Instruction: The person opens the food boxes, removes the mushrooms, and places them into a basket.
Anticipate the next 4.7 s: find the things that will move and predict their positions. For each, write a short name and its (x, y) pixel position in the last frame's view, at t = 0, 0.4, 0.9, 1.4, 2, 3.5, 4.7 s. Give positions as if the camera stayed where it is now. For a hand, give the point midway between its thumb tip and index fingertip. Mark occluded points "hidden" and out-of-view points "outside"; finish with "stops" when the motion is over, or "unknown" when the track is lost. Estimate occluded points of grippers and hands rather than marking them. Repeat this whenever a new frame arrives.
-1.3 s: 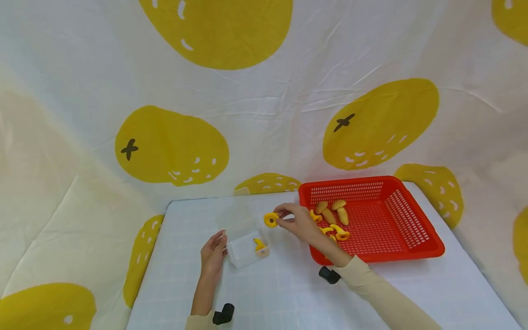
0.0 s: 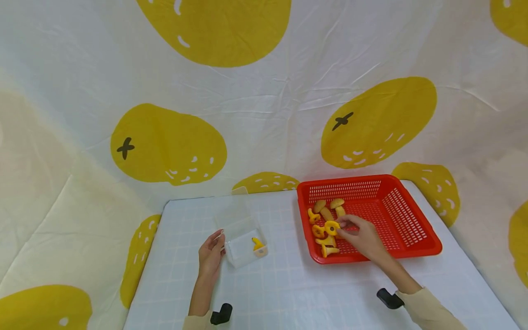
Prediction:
yellow chanterelle mushroom: (332, 227) (342, 239) (343, 246) stops
right hand: (338, 229) (347, 240) (347, 246) (338, 231) (313, 220) (248, 239) (248, 247)

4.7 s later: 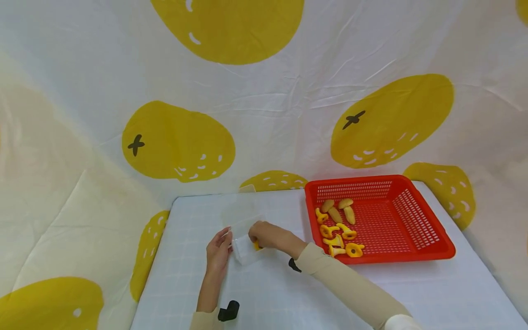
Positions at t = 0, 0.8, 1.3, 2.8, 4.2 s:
yellow chanterelle mushroom: (257, 246) (265, 231) (281, 223) (352, 227) (364, 236)
right hand: (255, 245) (263, 231) (282, 224) (359, 230) (367, 236)

